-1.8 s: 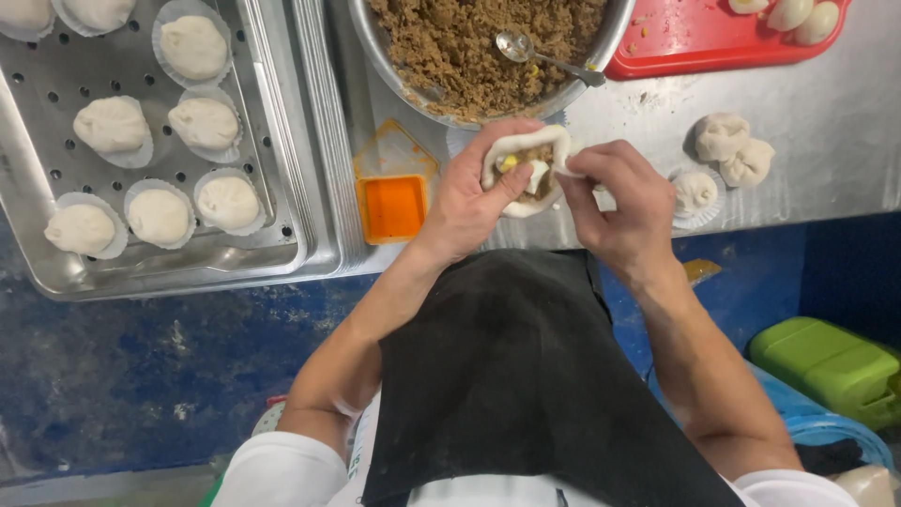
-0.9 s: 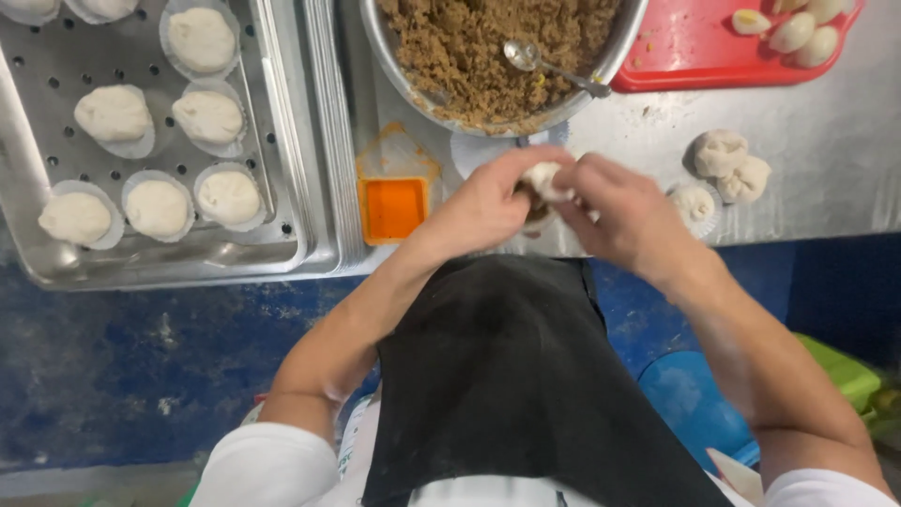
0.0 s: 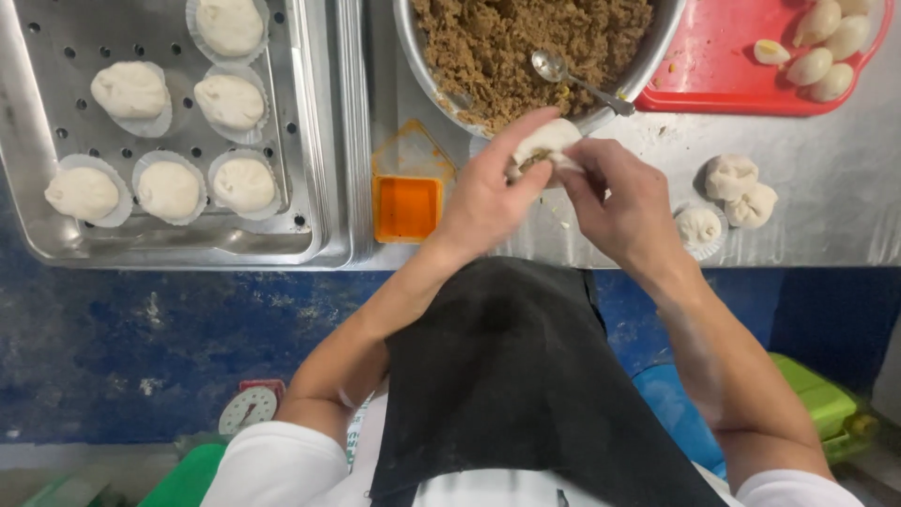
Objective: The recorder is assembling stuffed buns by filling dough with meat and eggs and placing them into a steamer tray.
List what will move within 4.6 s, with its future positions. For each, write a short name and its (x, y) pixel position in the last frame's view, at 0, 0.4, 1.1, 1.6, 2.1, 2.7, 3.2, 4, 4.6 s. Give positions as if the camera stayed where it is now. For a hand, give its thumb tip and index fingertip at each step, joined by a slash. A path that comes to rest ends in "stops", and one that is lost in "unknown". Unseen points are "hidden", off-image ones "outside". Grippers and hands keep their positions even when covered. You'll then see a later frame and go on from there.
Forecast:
pleated white stuffed bun: (546, 149) (552, 154) (549, 167) (542, 186) (543, 148) (534, 146) (527, 153) (521, 216) (557, 207)
left hand: (546, 165)/(557, 111) (540, 161)/(547, 127) (516, 159)/(549, 122) (522, 154)/(573, 164) (471, 112)/(533, 112) (500, 118)/(548, 116) (490, 127)/(542, 123) (497, 191)/(532, 195) (482, 159)/(498, 159)
right hand: (559, 179)/(575, 151) (555, 188)/(565, 156) (572, 177)/(578, 170) (567, 197)/(582, 164) (577, 162)/(591, 149) (559, 167)/(577, 142) (552, 170)/(568, 138) (511, 255)/(537, 195) (545, 218)/(565, 188)

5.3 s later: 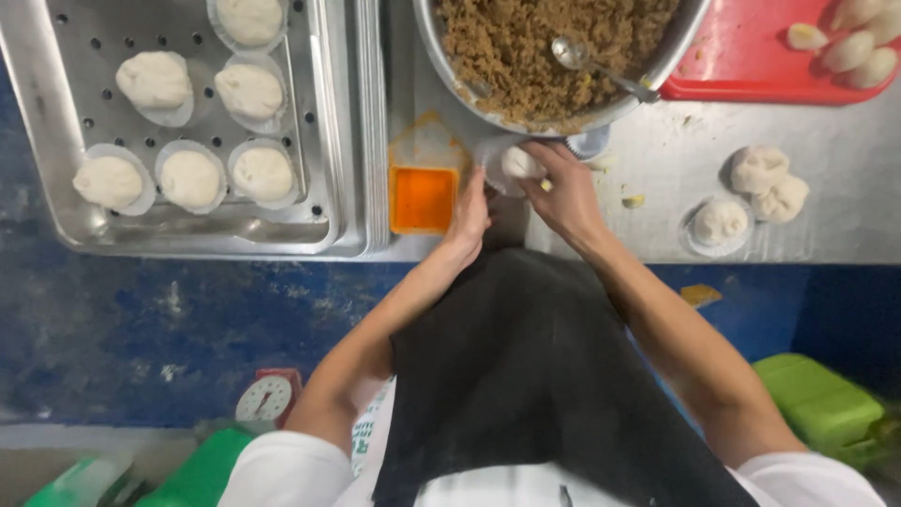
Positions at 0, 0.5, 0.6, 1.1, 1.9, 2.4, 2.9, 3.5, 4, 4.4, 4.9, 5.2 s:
pleated white stuffed bun: (521, 163) (570, 188) (582, 204) (824, 219) (582, 117) (114, 100) (114, 26) stops
white bun in a paper liner: (719, 223) (719, 223) (719, 223) (735, 233) (354, 192) (96, 181) (59, 175) (52, 153) (60, 139) stops
white dough piece for a bun: (780, 197) (780, 197) (780, 197) (780, 197) (780, 197) (780, 197) (780, 197) (768, 209) (759, 218) (752, 224) (753, 269) (558, 250)
white bun in a paper liner: (153, 80) (153, 80) (153, 80) (153, 80) (153, 80) (153, 80) (202, 154) (128, 122) stops
white paper liner: (503, 166) (560, 194) (571, 211) (800, 223) (575, 125) (374, 81) (187, 40) (187, 40) hidden hidden hidden hidden
left hand: (476, 171)/(488, 174) (533, 162)/(565, 160) (547, 175)/(577, 171) (720, 268)/(715, 241) (310, 187)/(332, 187) (136, 170)/(156, 166) (113, 165)/(152, 162) (142, 140)/(153, 133) (150, 133)/(120, 102) (379, 145)/(366, 112) (483, 185)/(486, 159) (522, 134)/(584, 119)
right hand: (521, 187)/(524, 148) (567, 205)/(587, 170) (577, 223)/(597, 184) (811, 226)/(828, 206) (558, 136)/(563, 103) (83, 126)/(64, 96) (211, 178)/(167, 140) (372, 178)/(363, 138) (696, 189)/(711, 176) (743, 206)/(779, 203) (775, 273)/(777, 263) (572, 236)/(567, 200)

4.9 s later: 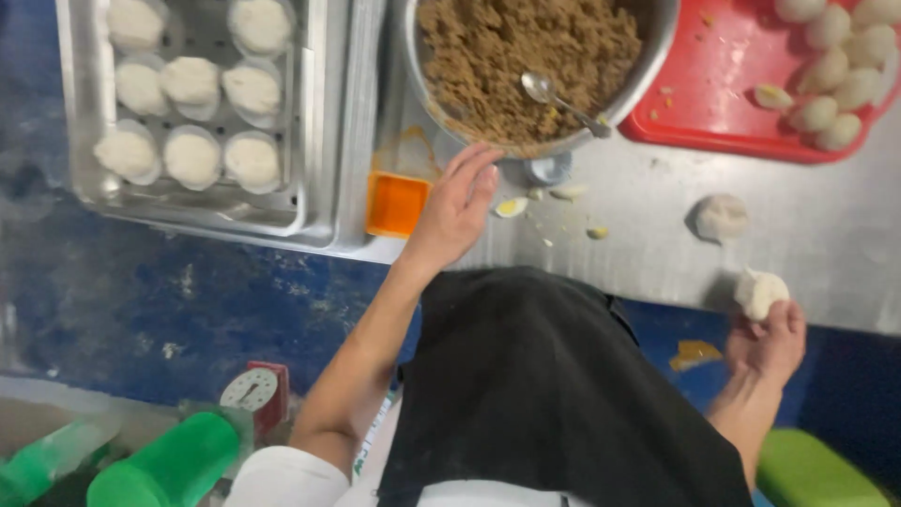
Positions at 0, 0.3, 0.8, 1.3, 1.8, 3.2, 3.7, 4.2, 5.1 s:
white dough piece for a bun: (760, 293) (560, 237) (496, 209) (465, 255) (455, 213) (474, 85) (476, 98) (483, 112) (445, 148)
metal spoon: (562, 104) (562, 104) (562, 104) (562, 104) (553, 106) (526, 91) (554, 96) (534, 111) (542, 79)
left hand: (492, 178)/(497, 156) (532, 128)/(594, 124) (458, 105)/(544, 51) (487, 240)/(506, 238) (450, 208)/(463, 215) (476, 84)/(475, 66) (483, 103)/(473, 74) (487, 110)/(485, 85) (435, 149)/(439, 119)
right hand: (784, 302)/(787, 293) (575, 236)/(572, 200) (473, 218)/(601, 116) (512, 231)/(513, 217) (565, 109)/(575, 113) (542, 142)/(534, 107) (567, 130)/(563, 102) (550, 149)/(542, 119) (575, 191)/(568, 176)

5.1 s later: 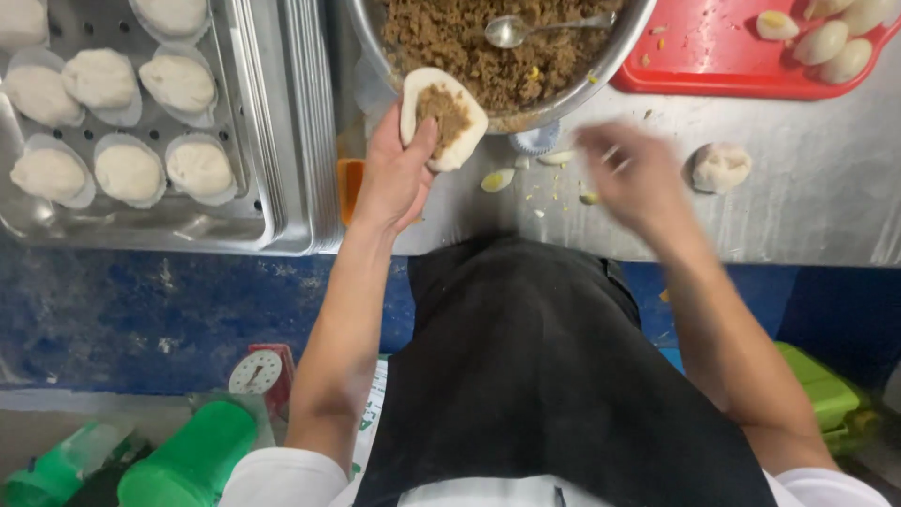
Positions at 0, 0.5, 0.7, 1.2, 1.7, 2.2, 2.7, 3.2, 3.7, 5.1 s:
white dough piece for a bun: (442, 118) (461, 181) (489, 181) (498, 175) (520, 177) (475, 171) (473, 171) (449, 185) (454, 209) (551, 175)
boiled egg wedge: (558, 158) (562, 154) (546, 171) (509, 174) (527, 174) (480, 166) (480, 166) (455, 179) (460, 204) (557, 180)
small egg yolk piece: (588, 197) (588, 197) (588, 197) (588, 197) (549, 208) (516, 217) (504, 229) (493, 241) (505, 204) (551, 160)
left hand: (430, 120)/(430, 84) (457, 182)/(460, 158) (486, 179)/(493, 158) (496, 175)/(500, 144) (515, 182)/(523, 148) (470, 174)/(472, 142) (470, 174)/(473, 143) (445, 186)/(441, 156) (454, 217)/(446, 181) (539, 181)/(543, 135)
right hand: (586, 151)/(577, 135) (573, 163)/(567, 148) (550, 185)/(554, 167) (598, 173)/(600, 159) (579, 174)/(584, 163) (517, 211)/(522, 188) (496, 246)/(489, 213) (512, 228)/(507, 215) (508, 217)/(504, 200) (596, 192)/(605, 133)

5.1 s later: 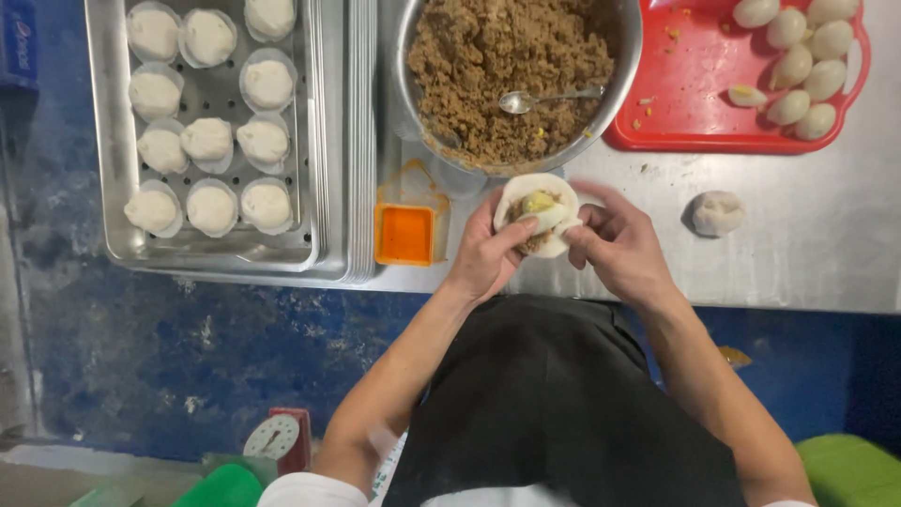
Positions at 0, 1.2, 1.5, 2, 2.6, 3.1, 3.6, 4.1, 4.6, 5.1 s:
white dough piece for a bun: (536, 214) (563, 214) (569, 218) (558, 241) (535, 230) (532, 218) (533, 206) (520, 209) (540, 217) (529, 202)
small egg yolk piece: (536, 203) (573, 202) hidden hidden hidden hidden hidden hidden hidden hidden
left hand: (527, 219)/(530, 184) (574, 214)/(587, 188) (570, 214)/(593, 191) (563, 208)/(575, 199) (539, 238)/(546, 196) (515, 214)/(526, 197) (516, 205)/(526, 174) (478, 243)/(513, 181) (499, 219)/(548, 188) (480, 168)/(540, 148)
right hand: (572, 225)/(578, 181) (580, 224)/(586, 186) (582, 233)/(585, 218) (568, 252)/(570, 210) (552, 243)/(554, 219) (548, 234)/(556, 224) (546, 224)/(545, 201) (550, 225)/(545, 209) (561, 240)/(560, 216) (548, 220)/(556, 197)

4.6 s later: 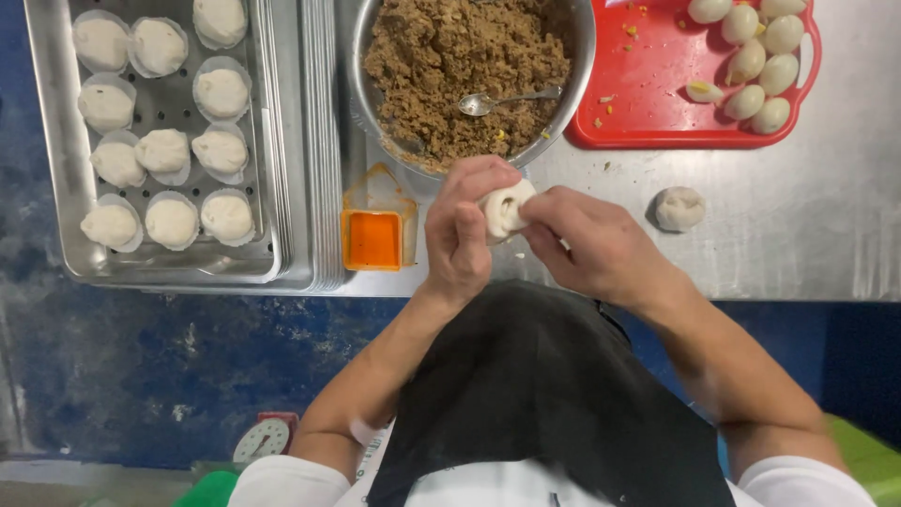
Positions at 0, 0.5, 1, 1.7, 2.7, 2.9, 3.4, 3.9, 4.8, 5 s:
white dough piece for a bun: (507, 208) (497, 194) (498, 182) (494, 228) (565, 236) (570, 226) (506, 206) (481, 223) (633, 196) (641, 190)
white paper liner: hidden hidden hidden hidden (372, 164) (383, 192) (460, 232) (441, 251) (592, 182) (593, 178)
left hand: (463, 213)/(513, 180) (444, 163)/(505, 139) (440, 160)/(506, 146) (459, 203)/(505, 205) (379, 193)/(372, 189) (374, 209)/(379, 209) (423, 251)/(456, 229) (322, 292)/(371, 281) (393, 188)/(422, 193) (360, 162)/(409, 192)
right hand: (531, 230)/(528, 207) (518, 211)/(525, 188) (527, 191)/(533, 173) (514, 238)/(514, 228) (550, 250)/(568, 210) (556, 242)/(577, 204) (495, 232)/(495, 177) (498, 234)/(473, 191) (643, 203)/(642, 170) (647, 198)/(644, 166)

